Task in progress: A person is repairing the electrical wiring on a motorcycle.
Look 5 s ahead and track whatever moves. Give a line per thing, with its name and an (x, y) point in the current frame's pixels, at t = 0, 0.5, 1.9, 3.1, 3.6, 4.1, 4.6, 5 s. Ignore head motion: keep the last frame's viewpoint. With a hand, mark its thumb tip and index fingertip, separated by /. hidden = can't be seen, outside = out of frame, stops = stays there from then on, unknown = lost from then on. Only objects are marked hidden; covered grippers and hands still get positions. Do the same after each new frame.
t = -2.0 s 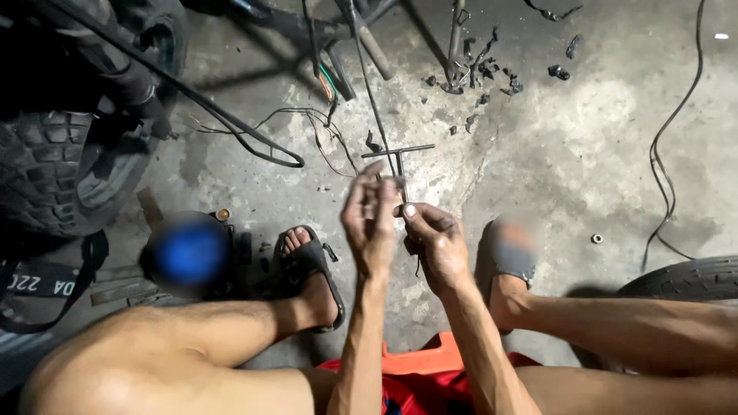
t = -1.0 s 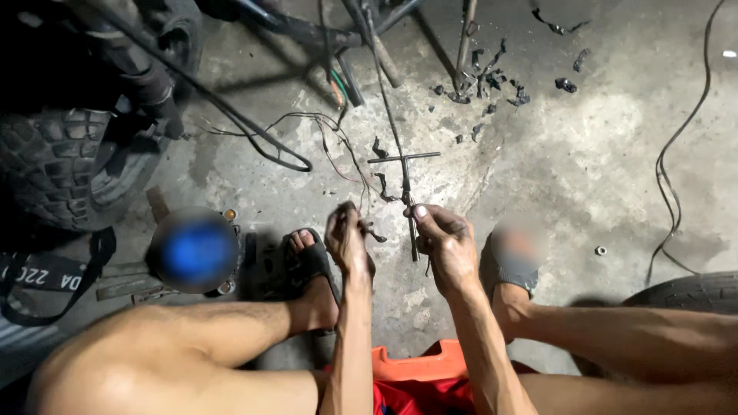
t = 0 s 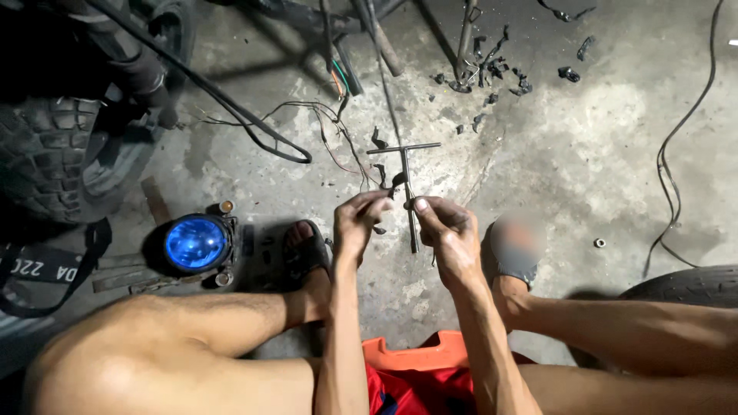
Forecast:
black cable with yellow inner wire: (393, 120) (393, 121) (391, 131) (380, 126) (374, 126) (391, 127) (379, 127) (370, 128)
strip of black electrical tape: (395, 183) (422, 186) (393, 185) (388, 178) (411, 210) (394, 171) (405, 200) (400, 191)
left hand: (381, 201)/(379, 194) (444, 198)/(413, 168) (366, 183)/(358, 171) (380, 181)/(376, 169) (388, 184)/(389, 171) (359, 191)/(355, 187) (436, 186)/(397, 149) (392, 176)/(387, 161)
right hand: (416, 204)/(408, 209) (412, 208)/(407, 213) (408, 201)/(399, 208) (401, 203)/(394, 208) (409, 204)/(404, 204) (411, 200)/(405, 201) (402, 210)/(395, 214) (401, 202)/(394, 203)

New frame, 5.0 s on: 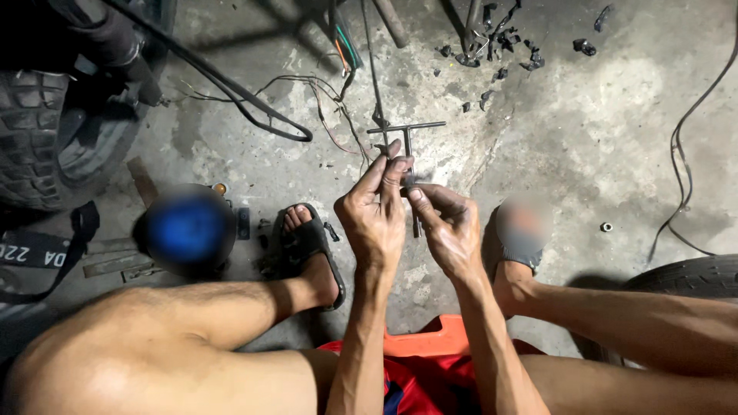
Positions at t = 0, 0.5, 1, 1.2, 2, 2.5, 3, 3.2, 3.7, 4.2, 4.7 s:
black cable with yellow inner wire: (379, 108) (400, 106) (390, 104) (386, 105) (387, 105) (402, 105) (397, 104) (419, 101) (391, 106) (398, 104) (388, 102)
strip of black electrical tape: (412, 180) (394, 152) (462, 175) (438, 188) (389, 161) (418, 159) (441, 199) (457, 191) (421, 210) (397, 149) (431, 211)
left hand: (404, 163)/(398, 146) (371, 175)/(363, 165) (442, 173)/(413, 152) (446, 161)/(419, 166) (376, 170)/(376, 165) (436, 171)/(407, 140) (414, 165)/(412, 150) (400, 165)/(398, 143) (408, 156)/(405, 145) (368, 164)/(358, 154) (428, 158)/(408, 126)
right hand: (411, 189)/(403, 191) (422, 186)/(415, 185) (406, 197)/(402, 206) (416, 201)/(412, 212) (413, 191)/(404, 195) (409, 197)/(403, 202) (422, 188)/(418, 187) (433, 184)/(430, 186) (422, 185)/(416, 184) (411, 187)/(406, 186) (406, 197)/(402, 195)

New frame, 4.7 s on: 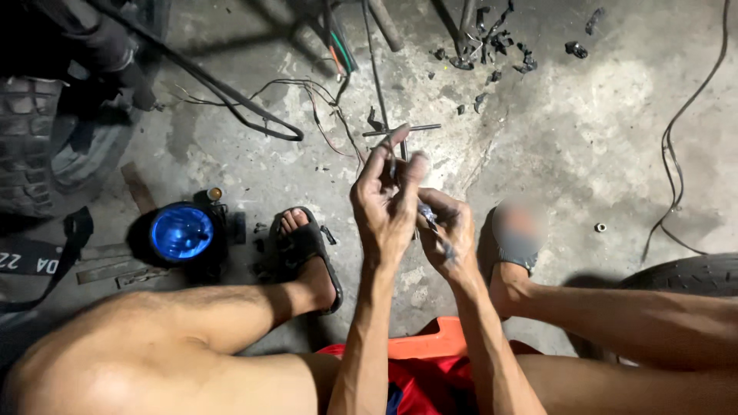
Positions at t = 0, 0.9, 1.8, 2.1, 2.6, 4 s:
black cable with yellow inner wire: (383, 108) (383, 108) (407, 107) (391, 111) (379, 110) (370, 111)
strip of black electrical tape: (427, 216) (390, 149) (390, 157) (393, 129) (419, 199) (414, 190)
left hand: (423, 164)/(403, 132) (381, 156)/(367, 138) (371, 182)/(376, 173) (372, 162)/(368, 150) (393, 149)/(406, 141) (371, 168)/(386, 157)
right hand: (402, 202)/(397, 200) (402, 197)/(395, 198) (421, 185)/(414, 184) (405, 194)/(399, 196) (407, 196)/(401, 193) (418, 183)/(412, 189)

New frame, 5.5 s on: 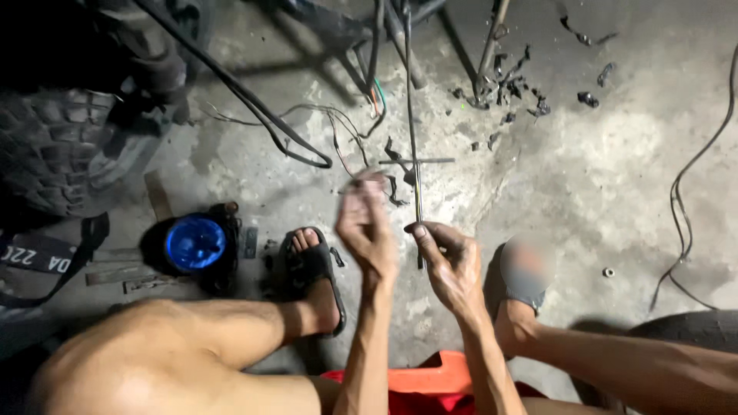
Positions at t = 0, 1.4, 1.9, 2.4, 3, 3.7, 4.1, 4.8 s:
black cable with yellow inner wire: (412, 133) (412, 132) (384, 132) (413, 137) (406, 134) (417, 134) (413, 136) (424, 140)
strip of black electrical tape: (404, 175) (420, 187) (420, 216) (403, 155) (437, 188) (399, 177) (443, 160) (450, 214)
left hand: (376, 185)/(371, 176) (444, 180)/(422, 145) (385, 192)/(397, 180) (386, 205)/(368, 198) (453, 191)/(441, 164) (393, 219)/(390, 208) (443, 176)/(436, 157) (444, 239)/(430, 216)
right hand: (418, 226)/(410, 228) (415, 234)/(407, 234) (438, 215)/(429, 222) (419, 224)/(410, 227) (416, 239)/(412, 246) (420, 217)/(413, 219) (415, 233)/(410, 237) (440, 222)/(420, 214)

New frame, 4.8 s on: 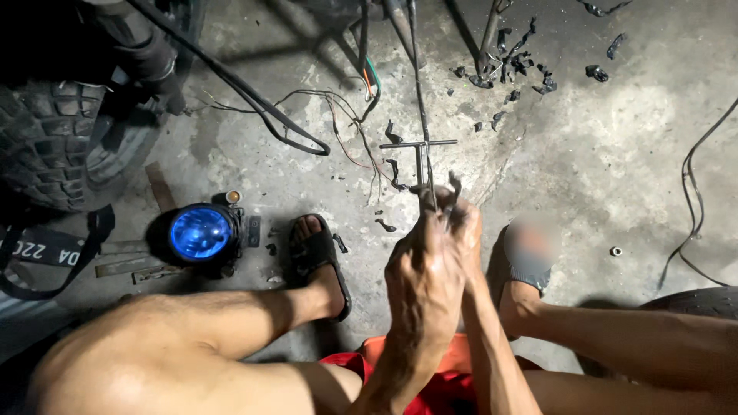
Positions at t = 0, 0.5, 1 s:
black cable with yellow inner wire: (423, 121) (394, 120) (414, 118)
strip of black electrical tape: (451, 196) (371, 198) hidden
left hand: (445, 222)/(431, 199) (403, 176)/(401, 166) (399, 200)/(401, 211)
right hand: (441, 205)/(421, 198) (401, 209)/(392, 211) (416, 203)/(404, 207)

